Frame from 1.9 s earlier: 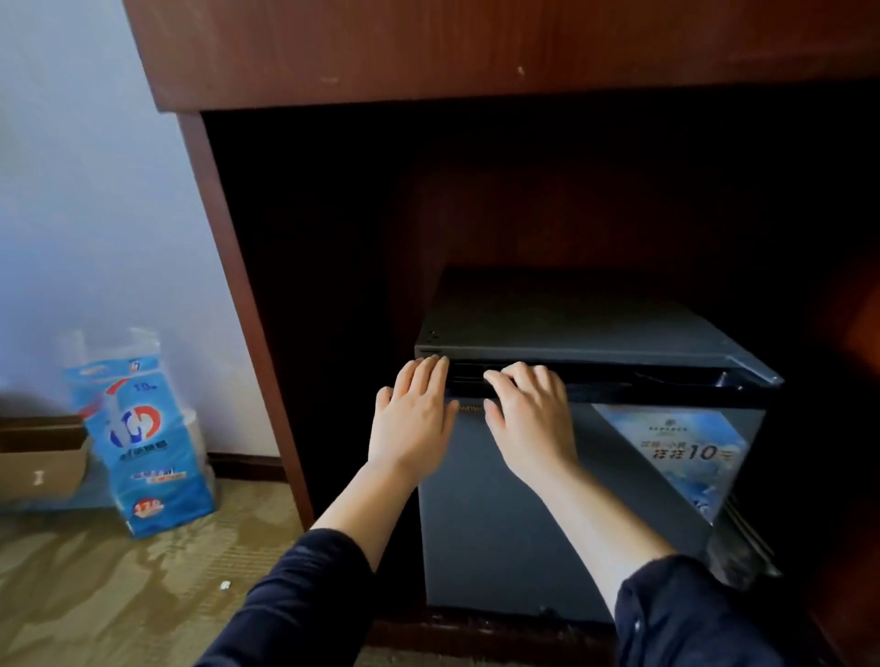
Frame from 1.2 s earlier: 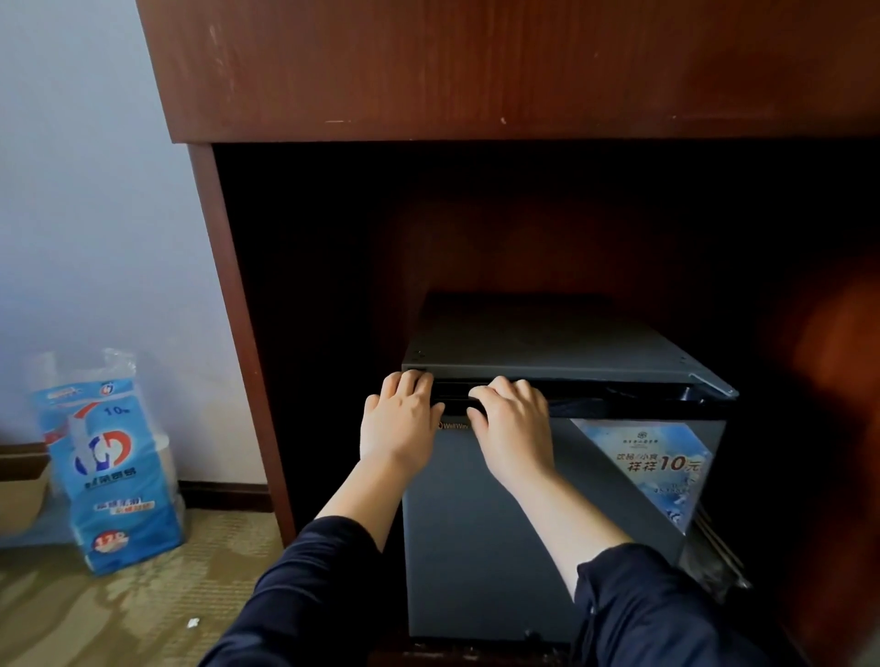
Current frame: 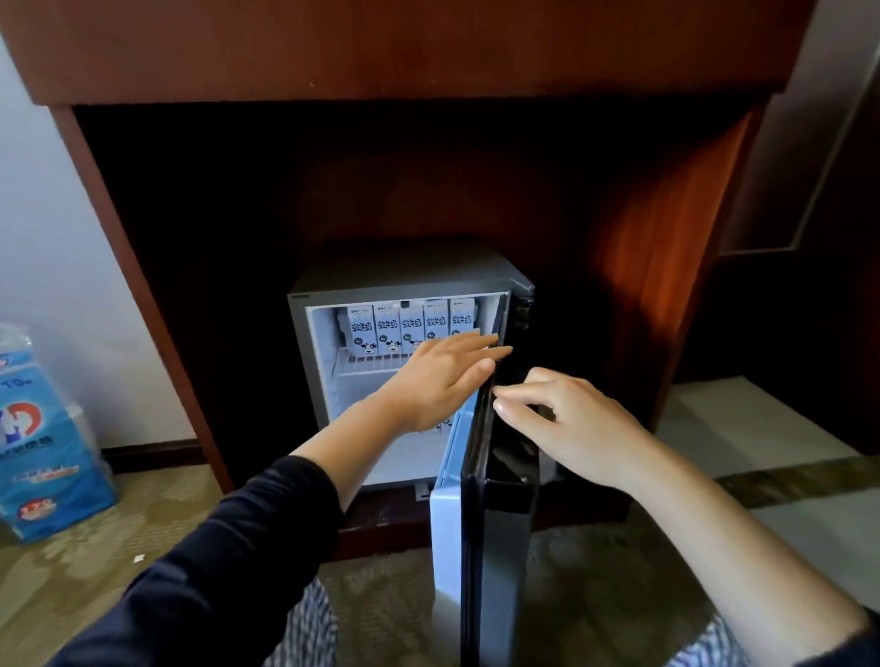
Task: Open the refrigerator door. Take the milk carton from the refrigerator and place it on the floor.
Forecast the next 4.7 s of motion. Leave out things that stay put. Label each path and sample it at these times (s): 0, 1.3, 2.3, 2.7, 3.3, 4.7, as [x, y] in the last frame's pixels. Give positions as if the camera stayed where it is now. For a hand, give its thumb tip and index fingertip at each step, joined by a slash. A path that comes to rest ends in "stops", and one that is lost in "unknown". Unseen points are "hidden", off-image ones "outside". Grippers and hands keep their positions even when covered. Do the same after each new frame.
mini fridge door: [481, 536] [646, 430] [636, 405] stops
small milk carton: [362, 331] [362, 331] [362, 331] [362, 331] [366, 329] [373, 378]
small milk carton: [388, 329] [388, 329] [388, 329] [388, 329] [387, 330] [408, 370]
left hand: [489, 359]/[508, 343] [607, 320]/[601, 288] [487, 369]/[486, 359] [389, 371]/[389, 354] [371, 333]/[360, 302] [391, 368]/[379, 354]
right hand: [492, 399]/[480, 382] [650, 317]/[668, 296] [534, 363]/[530, 357] [432, 357]/[427, 343] [390, 339]/[390, 307] [390, 364]/[402, 343]

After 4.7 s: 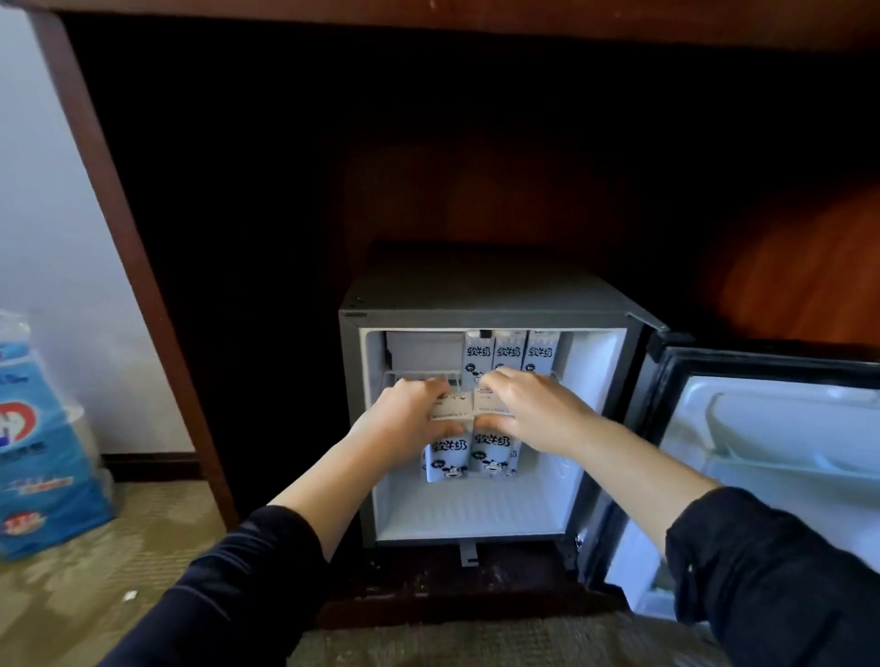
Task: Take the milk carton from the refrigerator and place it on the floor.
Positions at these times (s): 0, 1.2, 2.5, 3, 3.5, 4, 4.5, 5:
small milk carton: [447, 440] outside outside stops
small milk carton: [495, 433] outside outside stops
small milk carton: [507, 351] [507, 351] [507, 351] [507, 351] [507, 351] [508, 362] [511, 364] [515, 368]
left hand: [470, 426]/[452, 402] outside outside [633, 557]/[599, 544] [488, 430]/[474, 404] [482, 370]/[465, 338] [491, 365]/[474, 336] [494, 365]/[479, 344]
right hand: [470, 421]/[483, 390] outside outside [685, 576]/[691, 575] [531, 430]/[527, 411] [506, 384]/[508, 336] [508, 375]/[512, 336] [502, 379]/[513, 355]

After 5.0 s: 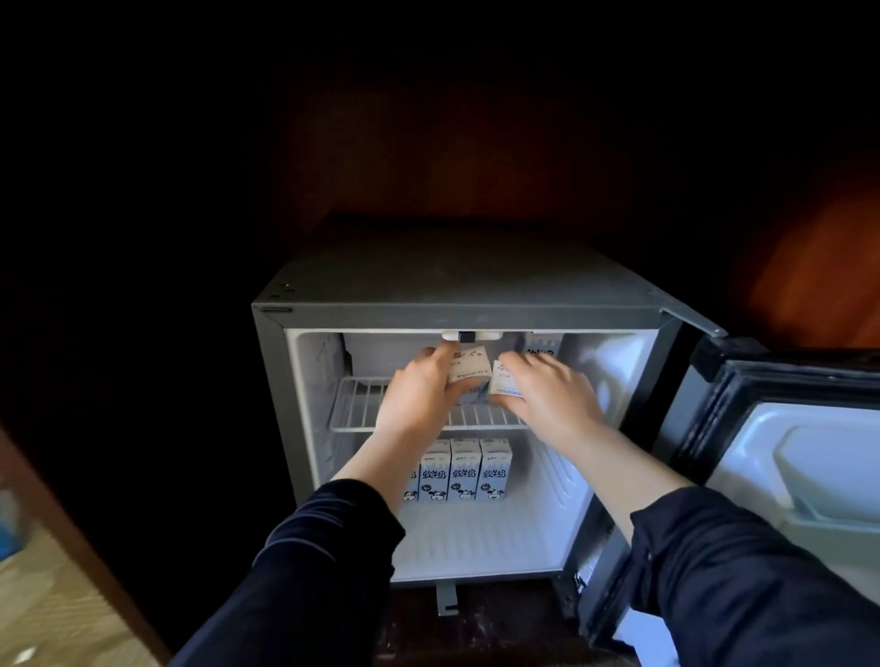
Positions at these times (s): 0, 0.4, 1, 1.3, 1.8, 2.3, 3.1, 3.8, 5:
small milk carton: [467, 374] [477, 441] outside outside outside outside outside outside outside
small milk carton: [505, 380] [536, 435] outside outside outside outside outside outside outside
small milk carton: [543, 344] [543, 344] [543, 344] [543, 344] [543, 344] [543, 344] [543, 344] [543, 344] [533, 366]
left hand: [476, 374]/[457, 345] [492, 416]/[473, 394] [857, 660]/[762, 558] outside outside outside outside outside [528, 388]/[504, 341]
right hand: [487, 391]/[501, 360] [506, 412]/[532, 378] outside outside outside outside outside outside [537, 371]/[542, 322]

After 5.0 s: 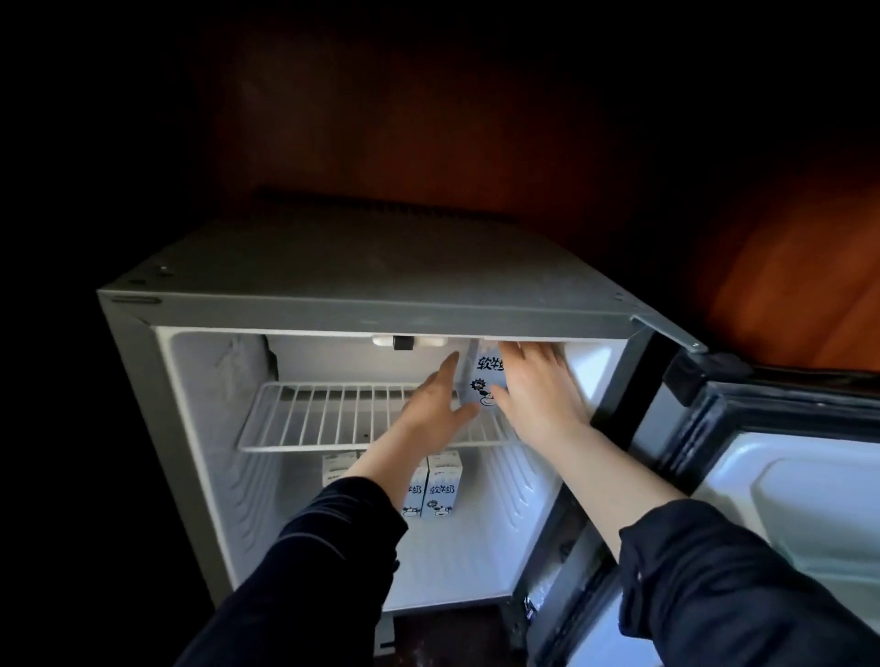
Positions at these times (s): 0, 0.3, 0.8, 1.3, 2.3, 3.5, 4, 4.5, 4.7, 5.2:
small milk carton: [487, 374] [494, 374] [487, 392] [503, 509] outside outside stops
left hand: [481, 399]/[456, 345] [488, 381]/[478, 364] [480, 412]/[470, 394] [497, 543]/[487, 502] outside outside outside [368, 608]/[348, 573] [322, 572]/[317, 535] [327, 509]/[323, 455]
right hand: [490, 381]/[498, 326] [498, 366]/[506, 328] [481, 393]/[492, 347] [516, 523]/[541, 474] outside outside outside [452, 608]/[467, 581] [382, 570]/[388, 554] [356, 519]/[362, 457]

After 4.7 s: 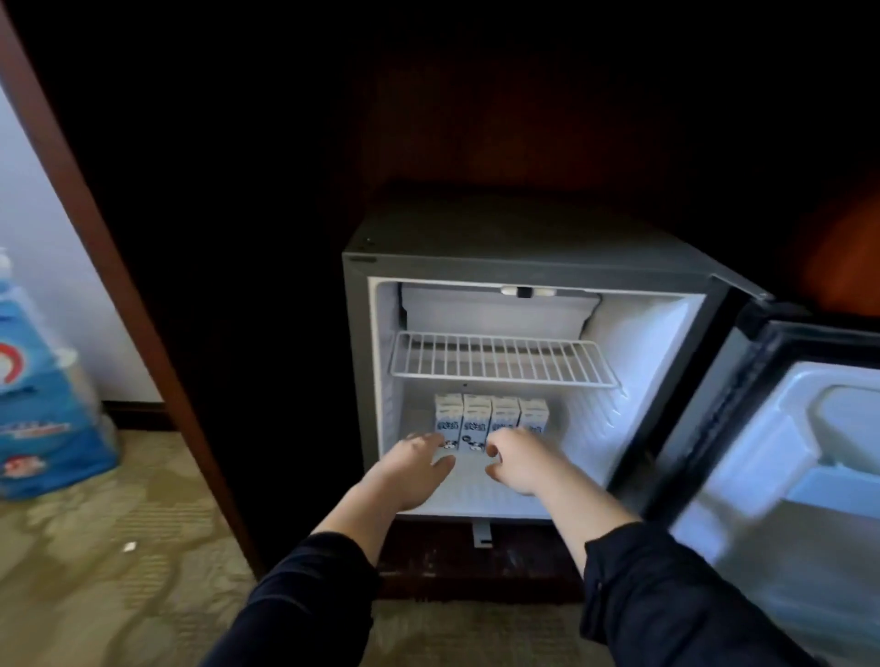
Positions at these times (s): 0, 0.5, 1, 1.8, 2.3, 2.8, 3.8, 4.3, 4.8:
small milk carton: [448, 419] [448, 419] [449, 417] [443, 460] [453, 493] [604, 576] outside outside outside
small milk carton: [476, 421] [476, 421] [469, 418] [472, 463] [515, 496] [734, 613] outside outside outside
left hand: [451, 456]/[441, 437] [439, 429]/[435, 390] [446, 426]/[438, 384] [453, 442]/[440, 429] [471, 467]/[450, 452] [648, 564]/[617, 512] outside outside outside
right hand: [492, 461]/[494, 454] [461, 440]/[464, 394] [464, 431]/[468, 391] [455, 448]/[471, 433] [504, 473]/[522, 457] [723, 582]/[739, 553] outside outside outside

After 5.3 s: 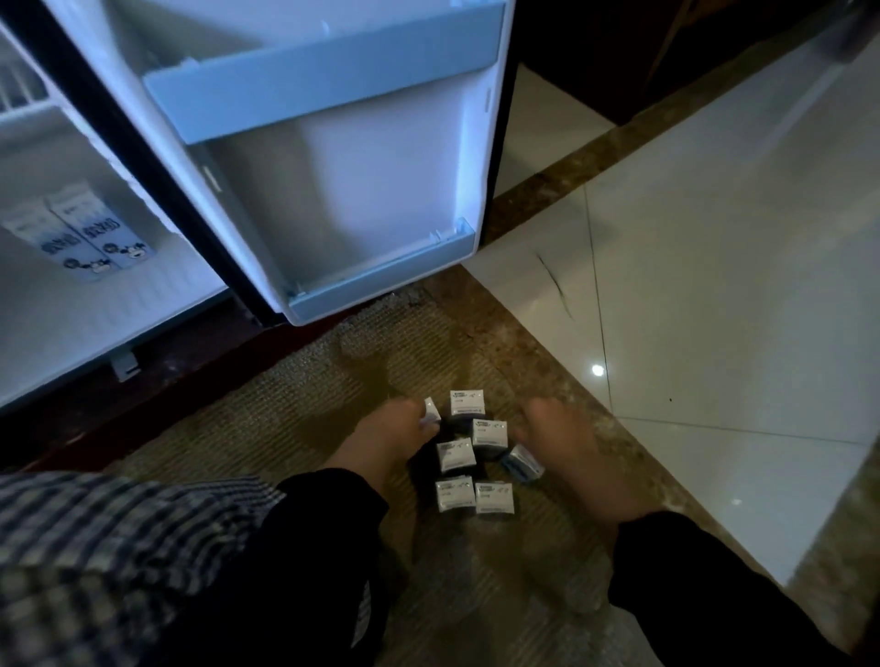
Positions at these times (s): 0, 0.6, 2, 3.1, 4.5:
small milk carton: [58, 241] [58, 241] [64, 235] [81, 271] [213, 328]
small milk carton: [100, 227] [100, 227] [97, 219] [131, 250] [335, 294]
left hand: [436, 420]/[421, 413] [290, 310]/[276, 305] [27, 241]/outside [28, 249]/[11, 245] [138, 293]/[146, 223]
right hand: [507, 420]/[519, 422] [345, 285]/[359, 278] [60, 235]/[27, 166] [65, 243]/[75, 220] [239, 278]/[286, 224]

